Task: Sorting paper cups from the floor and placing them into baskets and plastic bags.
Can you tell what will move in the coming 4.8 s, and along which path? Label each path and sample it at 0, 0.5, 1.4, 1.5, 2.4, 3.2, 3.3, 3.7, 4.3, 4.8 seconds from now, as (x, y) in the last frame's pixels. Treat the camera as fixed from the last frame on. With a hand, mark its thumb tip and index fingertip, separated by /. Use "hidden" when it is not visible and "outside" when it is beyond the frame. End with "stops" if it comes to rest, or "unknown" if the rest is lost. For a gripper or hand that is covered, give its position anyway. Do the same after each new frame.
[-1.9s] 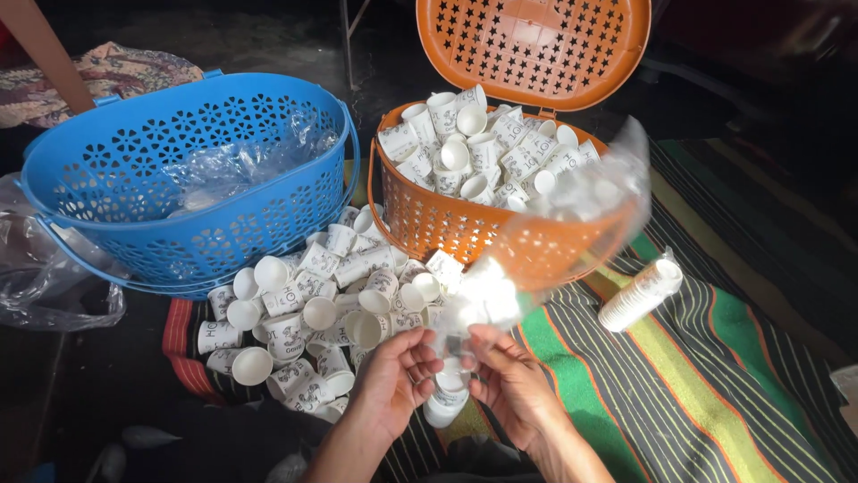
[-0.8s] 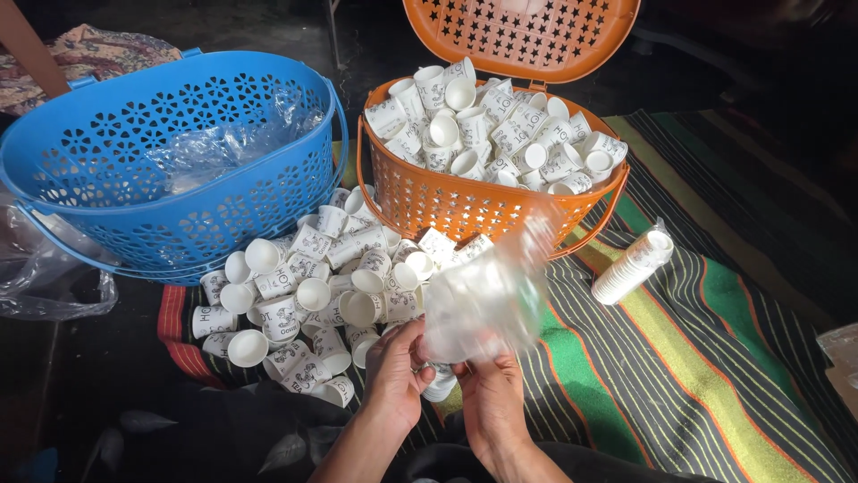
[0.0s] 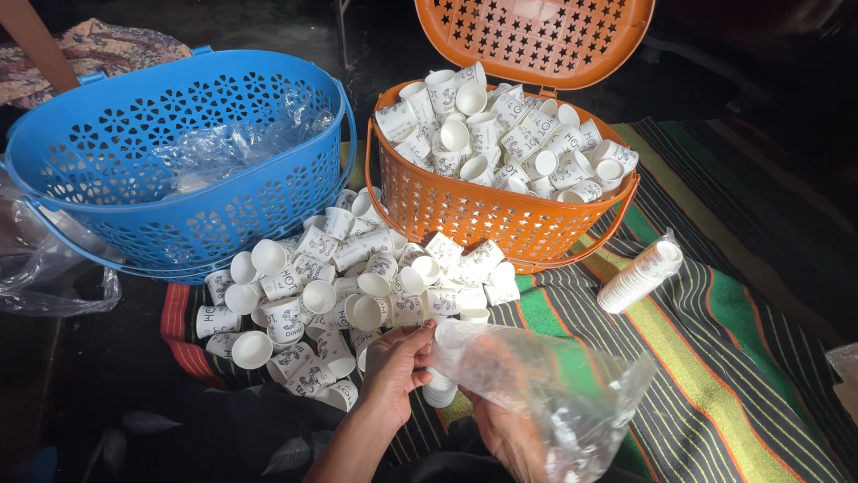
clear plastic sleeve bag: (543, 382) (492, 310) (471, 342) (471, 339) (439, 321) (438, 288) (445, 313) (460, 315) (455, 340) (430, 355)
tall stack of paper cups: (440, 381) (440, 381) (431, 377) (434, 371) (439, 335) (500, 300) (509, 324) (503, 305) (503, 343) (471, 352)
left hand: (431, 324)/(428, 335) (428, 338)/(428, 353) (444, 407)/(433, 335) (451, 404)/(439, 350) (453, 391)/(439, 346) (411, 328)/(393, 275) (434, 349)/(435, 263) (464, 353)/(427, 280) (449, 345)/(448, 325) (424, 327)/(423, 314)
right hand: (483, 349)/(479, 337) (468, 355)/(468, 348) (445, 368)/(445, 348) (445, 371)/(447, 349) (419, 383)/(437, 335) (479, 366)/(479, 288) (477, 380)/(475, 296) (463, 352)/(472, 310) (457, 335)/(455, 312) (432, 342)/(434, 319)

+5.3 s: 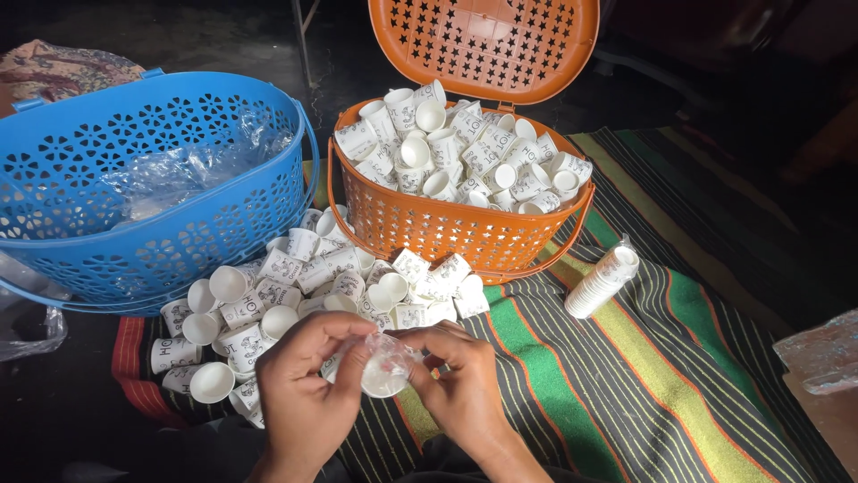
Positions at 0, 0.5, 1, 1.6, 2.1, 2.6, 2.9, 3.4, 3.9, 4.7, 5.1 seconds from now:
clear plastic sleeve bag: (383, 365) (391, 333) (380, 336) (380, 340) (353, 374) (410, 390) (559, 280) (636, 307) (624, 303) (621, 305) (617, 302)
tall stack of paper cups: (383, 373) (387, 341) (380, 336) (380, 340) (353, 374) (410, 390) (559, 280) (636, 307) (624, 303) (621, 305) (617, 302)
left hand: (365, 340)/(362, 324) (393, 375)/(373, 308) (391, 368)/(370, 308) (390, 368)/(370, 308) (354, 329)/(311, 280) (370, 330)/(405, 342) (380, 329)/(397, 349) (391, 334)/(403, 354) (394, 333)/(407, 353) (411, 362)/(410, 364) (380, 276)/(373, 275)
right hand: (390, 374)/(394, 341) (432, 327)/(450, 310) (372, 382)/(404, 339) (364, 402)/(387, 328) (414, 386)/(370, 343) (407, 403)/(403, 343) (532, 302)/(564, 266) (607, 306)/(659, 308) (596, 304)/(645, 303) (592, 311)/(643, 305) (540, 317)/(589, 308)

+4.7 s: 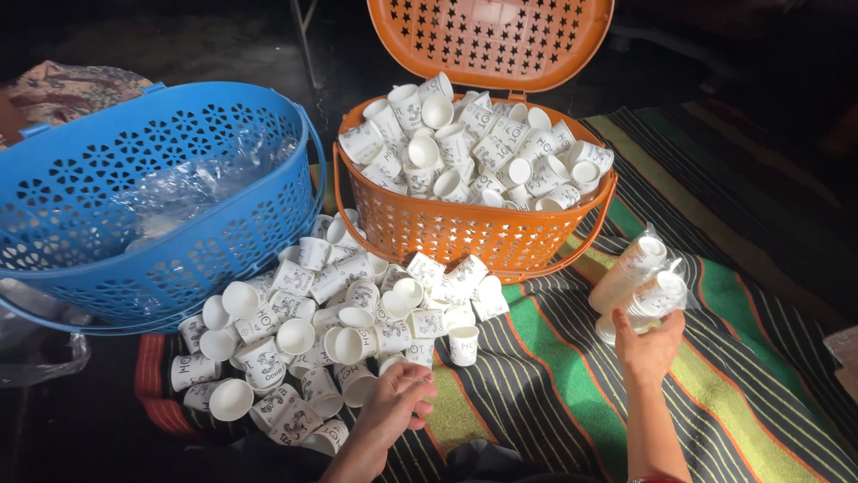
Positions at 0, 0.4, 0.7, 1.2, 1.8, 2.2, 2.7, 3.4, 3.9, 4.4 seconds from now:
printed white paper cup: (361, 142) (361, 142) (363, 139) (372, 144) (445, 329) (455, 335) (460, 333) (456, 332) stops
printed white paper cup: hidden hidden hidden (388, 158) (388, 158) (388, 158) (387, 154) (438, 241) (461, 322) hidden
left hand: (426, 376)/(425, 376) (389, 290)/(381, 289) (374, 159)/(347, 118) (367, 163)/(365, 126) (432, 343)/(430, 310) (464, 262)/(443, 244) (416, 181)/(415, 169) (443, 256)/(429, 213) (476, 334)/(463, 303) (427, 180)/(418, 166)
right hand: (615, 311)/(670, 304) (559, 325)/(611, 313) (484, 326)/(509, 303) (470, 322)/(486, 304) (446, 354)/(478, 283) (444, 351)/(460, 308) (447, 341)/(464, 306) (443, 348)/(468, 304) (452, 345)/(463, 303) (438, 348)/(461, 302)

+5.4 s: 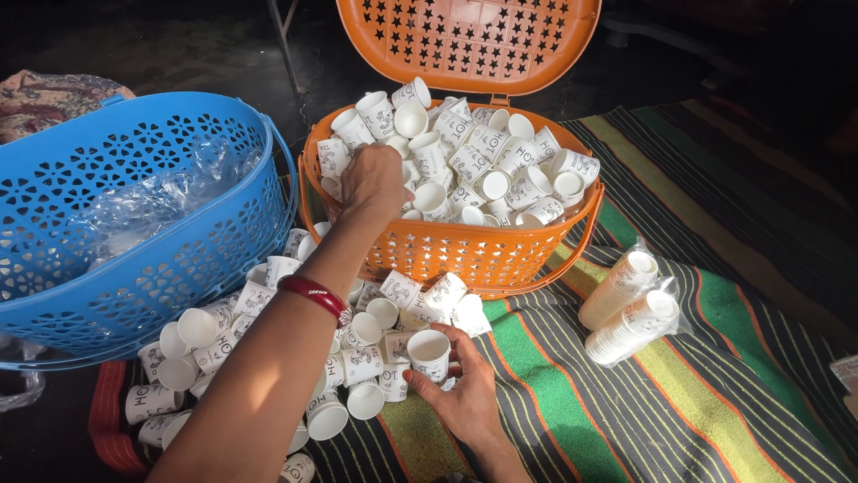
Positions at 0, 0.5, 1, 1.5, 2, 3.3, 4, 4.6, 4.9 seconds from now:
printed white paper cup: (397, 181) (390, 211) (414, 329) (430, 347) hidden hidden hidden hidden hidden
printed white paper cup: (432, 200) (432, 200) (432, 200) (432, 200) (432, 200) (430, 323) hidden hidden hidden
left hand: (407, 193)/(387, 174) (399, 226)/(376, 233) (425, 346)/(423, 310) (437, 364)/(436, 326) (439, 219)/(427, 208) (418, 326)/(431, 298) (434, 268)/(430, 263) (433, 217)/(404, 201) (432, 222)/(406, 196)

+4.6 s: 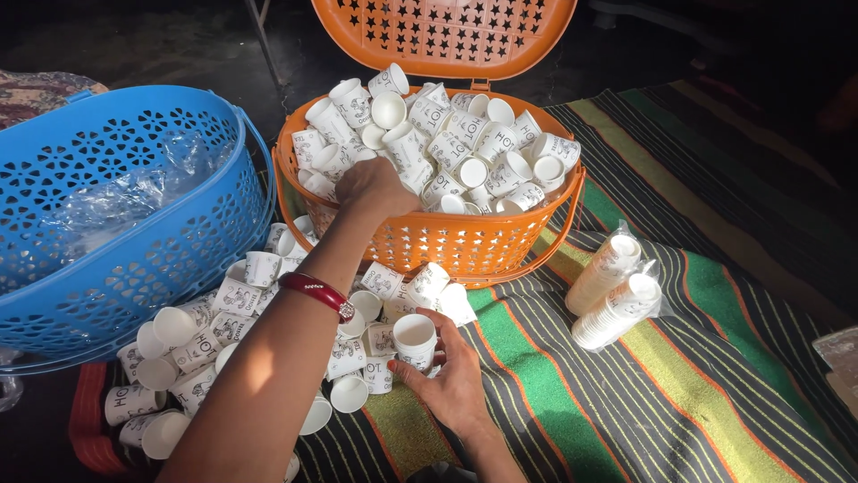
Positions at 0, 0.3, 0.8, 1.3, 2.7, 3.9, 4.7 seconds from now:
printed white paper cup: (416, 343) (414, 345) (417, 341) (429, 350) (412, 347) (302, 400) (275, 377)
printed white paper cup: (398, 199) (399, 201) (403, 260) (426, 335) hidden hidden hidden
printed white paper cup: hidden hidden hidden hidden (404, 271) (299, 349) hidden
left hand: (415, 206)/(386, 191) (414, 211)/(388, 185) (414, 265)/(396, 229) (445, 335)/(432, 312) (414, 290)/(394, 257) (305, 373)/(297, 320) (262, 348)/(288, 317)
right hand: (390, 366)/(419, 311) (390, 368)/(418, 313) (395, 366)/(420, 313) (407, 359)/(422, 314) (389, 368)/(414, 318) (429, 445)/(429, 427) (377, 441)/(385, 416)

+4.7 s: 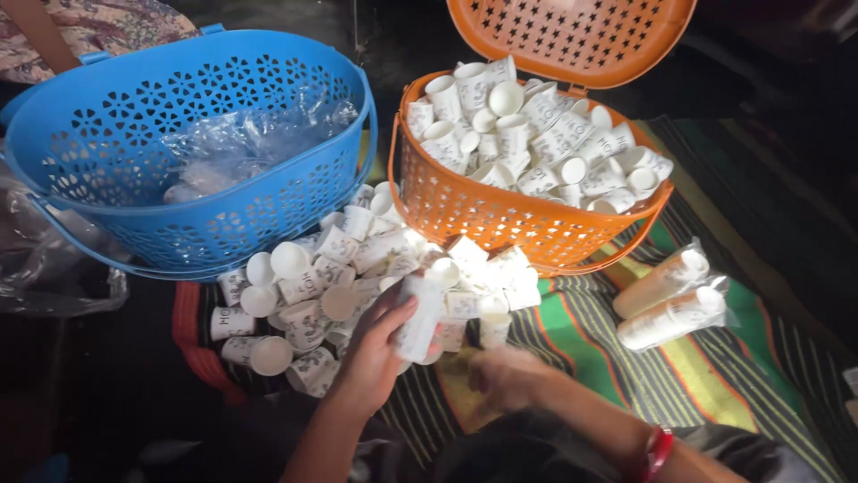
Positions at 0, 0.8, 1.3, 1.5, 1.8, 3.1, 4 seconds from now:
printed white paper cup: (416, 333) (434, 325) (441, 332) stops
printed white paper cup: hidden (515, 123) (502, 236) (487, 255) (462, 283) hidden hidden
left hand: (411, 303)/(423, 275) (426, 296)/(435, 265) (438, 301)/(444, 267) (444, 302)/(449, 269) (441, 302)/(446, 269) (434, 298)/(444, 267) (435, 299)/(447, 268)
right hand: (478, 405)/(481, 383) (516, 134)/(517, 124) (526, 242)/(519, 230) (506, 257)/(497, 249) (480, 291)/(470, 280) (514, 142)/(501, 118) (498, 146)/(506, 91)

